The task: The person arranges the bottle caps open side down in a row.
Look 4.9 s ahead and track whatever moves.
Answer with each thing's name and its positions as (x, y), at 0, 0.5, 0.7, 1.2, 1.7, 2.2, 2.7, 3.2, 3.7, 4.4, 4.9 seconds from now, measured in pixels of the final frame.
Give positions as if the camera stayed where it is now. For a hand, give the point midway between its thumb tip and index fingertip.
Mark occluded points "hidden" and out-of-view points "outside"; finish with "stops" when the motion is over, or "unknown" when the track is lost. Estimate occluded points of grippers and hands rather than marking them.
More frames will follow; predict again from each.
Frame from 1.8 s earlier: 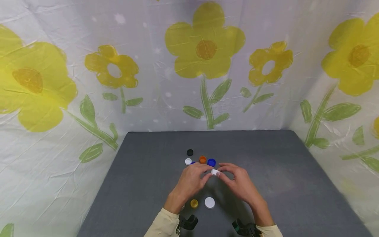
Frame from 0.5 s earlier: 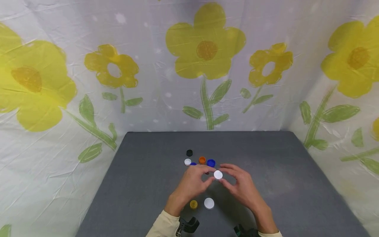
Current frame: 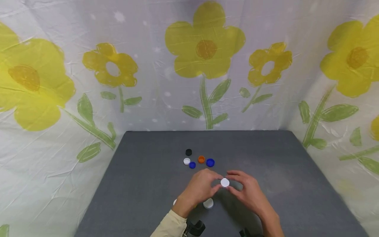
plain white bottle cap: (225, 182) (228, 192) (227, 195) (226, 200) (226, 201) (226, 201) (226, 201) hidden hidden hidden hidden
left hand: (220, 182) (223, 192) (222, 194) (220, 200) (216, 192) (197, 173) (186, 165) (184, 168) (184, 169) (186, 168) (187, 166)
right hand: (222, 183) (225, 192) (225, 194) (224, 199) (223, 195) (212, 178) (200, 167) (194, 165) stops

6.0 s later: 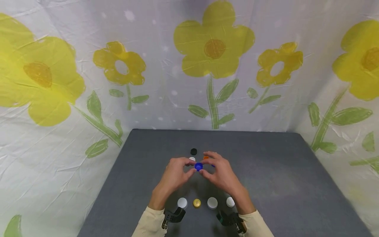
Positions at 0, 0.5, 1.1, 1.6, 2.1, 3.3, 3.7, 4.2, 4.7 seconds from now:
small blue bottle cap: (198, 167) (200, 170) (197, 166) (195, 168) (190, 169) (184, 187) stops
left hand: (193, 167) (195, 170) (192, 166) (190, 167) (187, 169) (179, 186) (179, 187) (178, 182) (180, 162)
right hand: (196, 168) (197, 172) (197, 166) (194, 168) (189, 170) (182, 186) (183, 187) (185, 179) (192, 161)

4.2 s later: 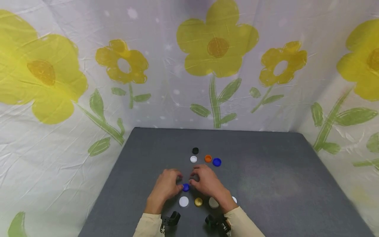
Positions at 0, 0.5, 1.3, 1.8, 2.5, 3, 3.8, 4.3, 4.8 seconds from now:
white bottle cap with green logo: (194, 159) (194, 159) (194, 159) (194, 159) (195, 159) (195, 159) (198, 162) stops
left hand: (179, 181) (182, 161) (187, 156) (188, 159) (190, 160) (190, 159) (193, 163) stops
right hand: (187, 178) (194, 161) (196, 157) (194, 159) (193, 160) (194, 159) (195, 162) (198, 166) (197, 163)

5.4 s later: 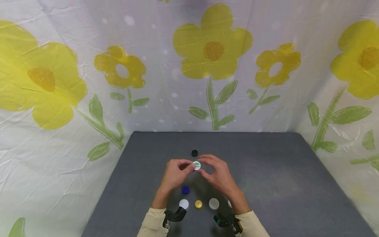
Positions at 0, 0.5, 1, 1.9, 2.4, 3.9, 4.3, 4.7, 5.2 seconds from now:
white bottle cap with green logo: (197, 165) (197, 167) (197, 175) (198, 186) stops
left hand: (192, 165) (193, 167) (192, 174) (192, 185) (193, 186) (195, 158) (199, 158) stops
right hand: (194, 166) (195, 168) (195, 175) (195, 186) (196, 187) (207, 160) (207, 158) (206, 159) (205, 161)

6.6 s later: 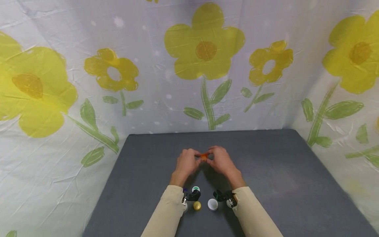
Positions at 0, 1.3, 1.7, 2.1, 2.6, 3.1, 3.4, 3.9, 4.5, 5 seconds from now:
orange bottle cap: (204, 157) (205, 161) (205, 161) (204, 160) (207, 161) (210, 170) (210, 178) (210, 186) stops
left hand: (199, 157) (202, 161) (200, 160) (199, 160) (201, 160) (204, 170) (205, 178) (204, 186) (204, 188) (192, 169)
right hand: (202, 157) (203, 163) (205, 160) (203, 161) (205, 162) (207, 170) (209, 179) (208, 187) (208, 188) (205, 168)

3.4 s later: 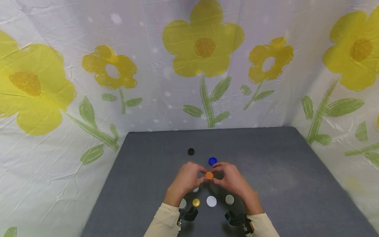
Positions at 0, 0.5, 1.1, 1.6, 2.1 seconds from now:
orange bottle cap: (209, 176) (208, 184) stops
left hand: (204, 176) (203, 184) (202, 186) (191, 167) (183, 153)
right hand: (208, 176) (207, 184) (207, 186) (204, 166) (195, 153)

